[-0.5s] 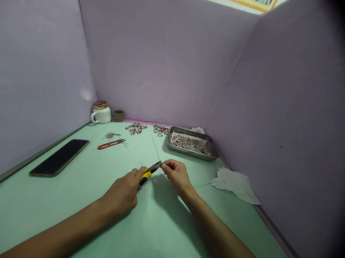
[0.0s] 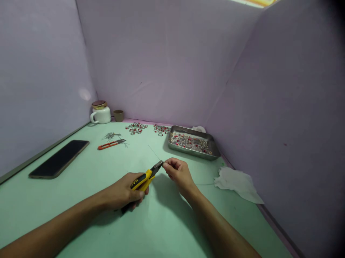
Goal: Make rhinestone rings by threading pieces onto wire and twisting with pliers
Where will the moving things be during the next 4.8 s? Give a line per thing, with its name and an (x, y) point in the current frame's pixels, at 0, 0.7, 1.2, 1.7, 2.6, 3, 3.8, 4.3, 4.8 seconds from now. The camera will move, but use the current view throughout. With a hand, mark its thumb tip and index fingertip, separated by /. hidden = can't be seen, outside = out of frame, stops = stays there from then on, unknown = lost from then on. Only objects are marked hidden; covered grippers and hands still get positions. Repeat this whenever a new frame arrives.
left hand: (143, 195)/(146, 192) (149, 196)/(149, 192) (142, 189)/(151, 181) (144, 195)/(147, 192) (140, 192)/(149, 183) (148, 197)/(150, 193) (143, 196)/(146, 194) (144, 195)/(147, 192) unknown

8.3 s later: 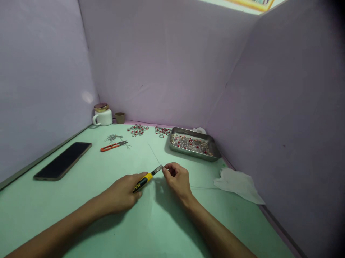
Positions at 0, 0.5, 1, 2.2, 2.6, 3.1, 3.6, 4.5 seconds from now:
yellow and black pliers: (145, 180) (146, 181) (146, 181) (146, 176) (145, 178) (142, 171) (143, 180) (143, 177)
left hand: (140, 193)/(149, 188) (143, 196)/(152, 190) (142, 193)/(151, 187) (143, 191)/(144, 189) (149, 193)/(150, 187) (129, 184)/(142, 169) (145, 196)/(151, 186) (143, 192)/(146, 187)
right hand: (165, 169)/(163, 171) (165, 168)/(164, 171) (165, 169)/(163, 171) (168, 164)/(166, 169) stops

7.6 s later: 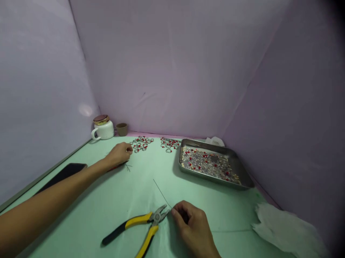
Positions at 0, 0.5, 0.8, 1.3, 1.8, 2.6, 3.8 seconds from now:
thin metal wire: (172, 209) (171, 211) (171, 211) (171, 210) (172, 213) (202, 256) (202, 256)
red rhinestone ring: (169, 150) (169, 150) (169, 150) (164, 157) (139, 192) (143, 239) (168, 179)
left hand: (130, 153)/(132, 154) (148, 150)/(146, 149) (163, 151)/(162, 149) (164, 157)/(164, 157) (139, 190)/(140, 192) (142, 235)/(141, 239) (141, 148)/(141, 146)
right hand: (174, 211)/(173, 219) (175, 213)/(173, 220) (174, 214)/(173, 221) (174, 214)/(173, 220) (174, 211)/(172, 216) (157, 234)/(149, 231) (170, 185)/(167, 185)

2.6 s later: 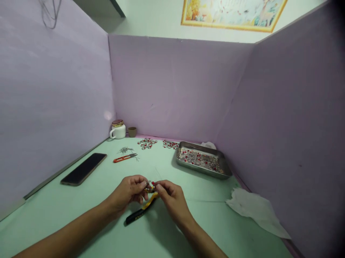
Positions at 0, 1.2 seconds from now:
red rhinestone ring: (150, 187) (167, 164)
left hand: (151, 182)/(149, 188) (148, 146)/(147, 144)
right hand: (158, 186)/(154, 186) (169, 167)/(167, 168)

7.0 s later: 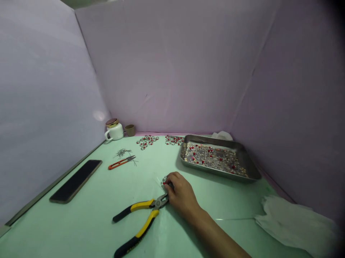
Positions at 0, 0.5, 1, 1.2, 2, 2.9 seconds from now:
thin metal wire: (164, 193) (164, 193) (164, 193) (164, 193) (170, 200) (173, 196)
red rhinestone ring: (164, 181) (164, 181) (163, 180) (161, 163) (161, 154) (161, 154)
right hand: (168, 186)/(166, 186) (168, 186)/(166, 186) (169, 183)/(166, 184) (167, 166)/(163, 164) (176, 204)/(172, 205) (176, 201)/(172, 197)

